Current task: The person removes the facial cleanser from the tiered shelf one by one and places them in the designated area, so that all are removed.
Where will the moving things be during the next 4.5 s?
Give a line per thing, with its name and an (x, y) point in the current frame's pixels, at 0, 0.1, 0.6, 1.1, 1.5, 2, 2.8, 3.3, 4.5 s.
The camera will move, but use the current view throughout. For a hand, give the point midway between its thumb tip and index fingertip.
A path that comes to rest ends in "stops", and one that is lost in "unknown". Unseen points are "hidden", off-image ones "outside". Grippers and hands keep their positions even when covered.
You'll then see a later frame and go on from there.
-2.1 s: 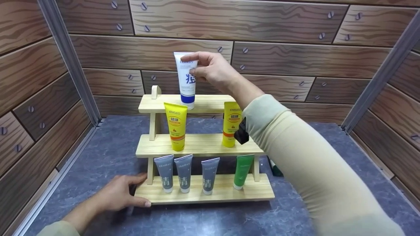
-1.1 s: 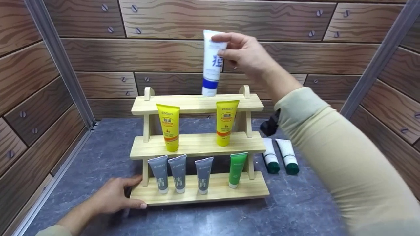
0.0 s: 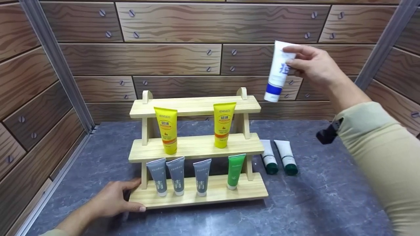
white cleanser tube with blue band: (279, 71) (284, 75) (298, 89) (301, 106) (303, 116) (311, 130) (310, 143) (309, 148) (304, 157)
right hand: (287, 62) (291, 65) (305, 79) (307, 95) (309, 106) (315, 118) (312, 131) (310, 134) (305, 143)

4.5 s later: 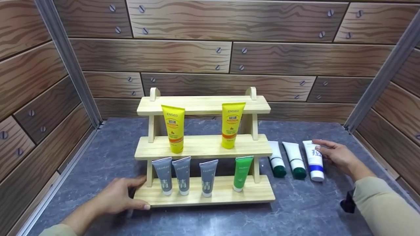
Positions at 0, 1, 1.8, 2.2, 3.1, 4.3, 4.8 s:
white cleanser tube with blue band: (314, 161) (310, 163) (310, 163) (310, 163) (313, 169) stops
right hand: (315, 146) (314, 148) (315, 149) (316, 150) (323, 146) (275, 116) (254, 117)

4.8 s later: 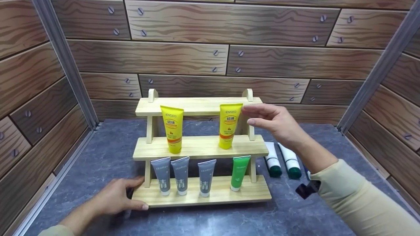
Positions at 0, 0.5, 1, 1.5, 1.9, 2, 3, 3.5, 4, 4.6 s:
yellow cleanser tube: (228, 126) (227, 124) (225, 123) (226, 125) (243, 120) (252, 118) (310, 123) (325, 130) (330, 140) (333, 152)
right hand: (251, 118) (240, 117) (232, 123) (233, 121) (249, 116) (258, 114) (315, 117) (329, 123) (333, 132) (333, 142)

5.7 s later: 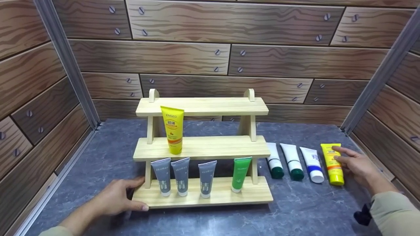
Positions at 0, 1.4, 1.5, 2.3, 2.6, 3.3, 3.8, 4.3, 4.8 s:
right hand: (334, 152) (333, 156) (333, 156) (337, 156) (341, 153) (316, 128) (278, 123) (226, 127) (195, 130)

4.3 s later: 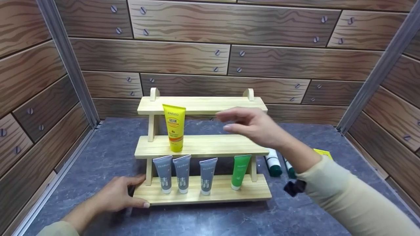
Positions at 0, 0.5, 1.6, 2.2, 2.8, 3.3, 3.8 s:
yellow cleanser tube: (175, 128) (175, 128) (175, 128) (188, 130) (221, 125) (253, 114) (286, 116)
right hand: (226, 125) (196, 128) (182, 128) (195, 127) (225, 119) (259, 108) (291, 107)

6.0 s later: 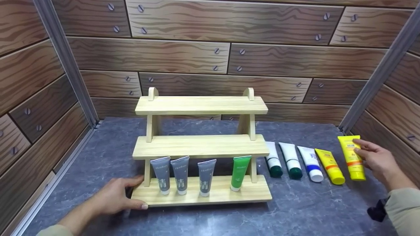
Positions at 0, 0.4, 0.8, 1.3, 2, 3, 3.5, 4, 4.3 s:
yellow cleanser tube: (353, 158) (354, 163) (352, 165) (347, 166) (346, 167) (349, 174) stops
right hand: (354, 144) (353, 149) (352, 152) (348, 155) (348, 157) (355, 159) (353, 150) (326, 138) (309, 138)

